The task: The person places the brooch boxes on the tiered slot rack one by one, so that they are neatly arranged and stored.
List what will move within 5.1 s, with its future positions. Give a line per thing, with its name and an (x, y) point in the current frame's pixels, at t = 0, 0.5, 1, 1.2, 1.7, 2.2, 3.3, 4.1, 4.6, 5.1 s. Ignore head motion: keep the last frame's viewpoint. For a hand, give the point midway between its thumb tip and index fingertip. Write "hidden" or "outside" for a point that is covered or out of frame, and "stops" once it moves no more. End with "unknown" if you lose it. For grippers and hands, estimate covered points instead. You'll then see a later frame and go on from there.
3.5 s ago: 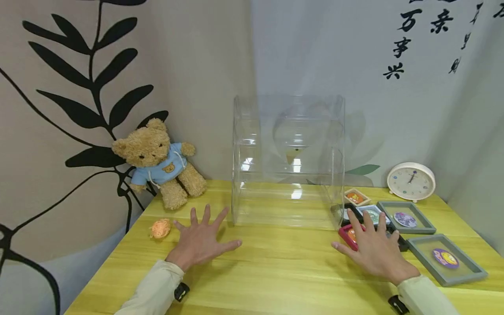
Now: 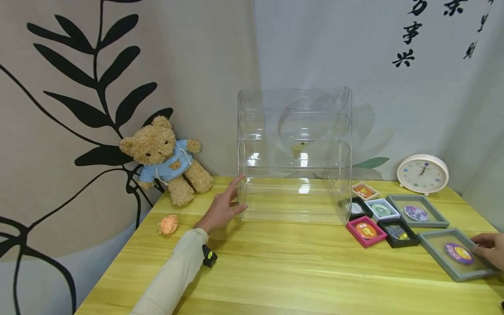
gray box with purple and yellow brooch: hidden hidden hidden (457, 246) (434, 222) (384, 195) (331, 139) (313, 78) (309, 83) (310, 87)

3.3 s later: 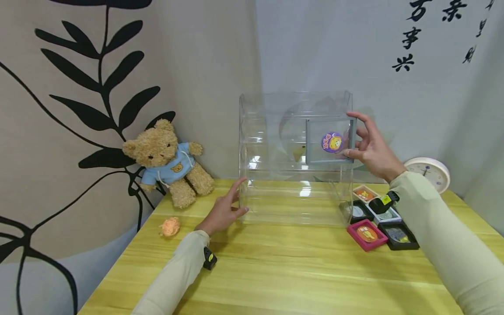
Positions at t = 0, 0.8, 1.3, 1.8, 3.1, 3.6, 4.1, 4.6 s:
gray box with purple and yellow brooch: (332, 142) (313, 82) (310, 87) (310, 91) (280, 97) (273, 97) stops
right hand: (339, 131) (321, 75) (316, 76) (318, 78) (294, 94) (290, 98) (351, 137) (403, 196)

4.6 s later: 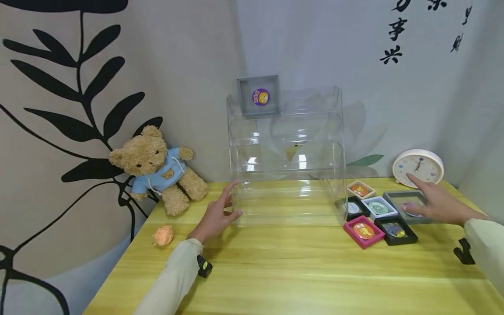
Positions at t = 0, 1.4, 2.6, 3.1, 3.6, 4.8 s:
gray box with purple and white brooch: (412, 208) (425, 203) (382, 158) (345, 128) (328, 106) (307, 80)
right hand: (397, 190) (422, 203) (374, 154) (343, 125) (327, 104) (307, 78)

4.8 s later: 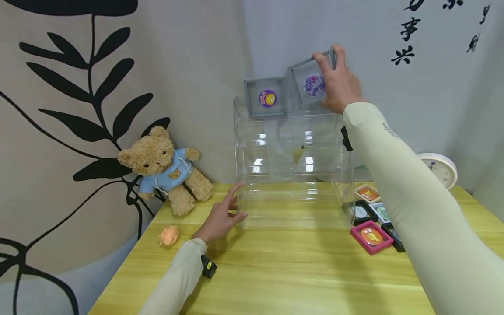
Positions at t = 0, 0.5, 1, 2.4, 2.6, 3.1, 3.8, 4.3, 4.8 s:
gray box with purple and white brooch: (314, 81) (317, 78) (318, 77) (325, 74) (318, 81) (312, 88) (309, 93) stops
right hand: (315, 79) (320, 73) (319, 68) (328, 69) (320, 70) (309, 78) (325, 86) (367, 121) (393, 176)

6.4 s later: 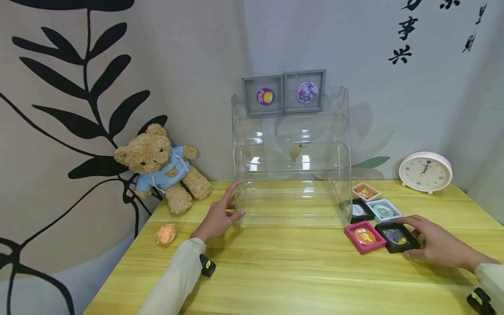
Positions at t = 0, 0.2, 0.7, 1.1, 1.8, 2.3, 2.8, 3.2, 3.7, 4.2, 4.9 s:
black box with dark blue and yellow brooch: (397, 237) (397, 237) (401, 238) (395, 223) (362, 201) (330, 168) (311, 127) (294, 110) (288, 117) (281, 125) (264, 130)
right hand: (393, 236) (393, 236) (398, 238) (389, 220) (365, 188) (332, 156) (314, 117) (294, 102) (285, 109) (278, 117) (267, 121)

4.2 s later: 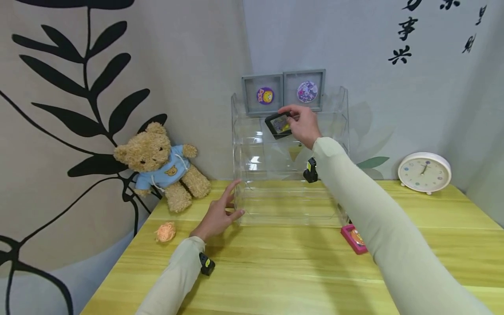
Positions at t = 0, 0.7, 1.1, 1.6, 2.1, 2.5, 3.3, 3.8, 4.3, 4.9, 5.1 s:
black box with dark blue and yellow brooch: (280, 124) (264, 129) stops
black box with pale blue brooch: (355, 210) (355, 210) (355, 210) (355, 210) (355, 210) (355, 209) (355, 207) (360, 200) (373, 191) stops
right hand: (278, 117) (267, 121) (276, 123) (331, 157) (351, 195) (352, 209) (351, 207) (354, 201) (369, 188) (375, 178) (374, 179)

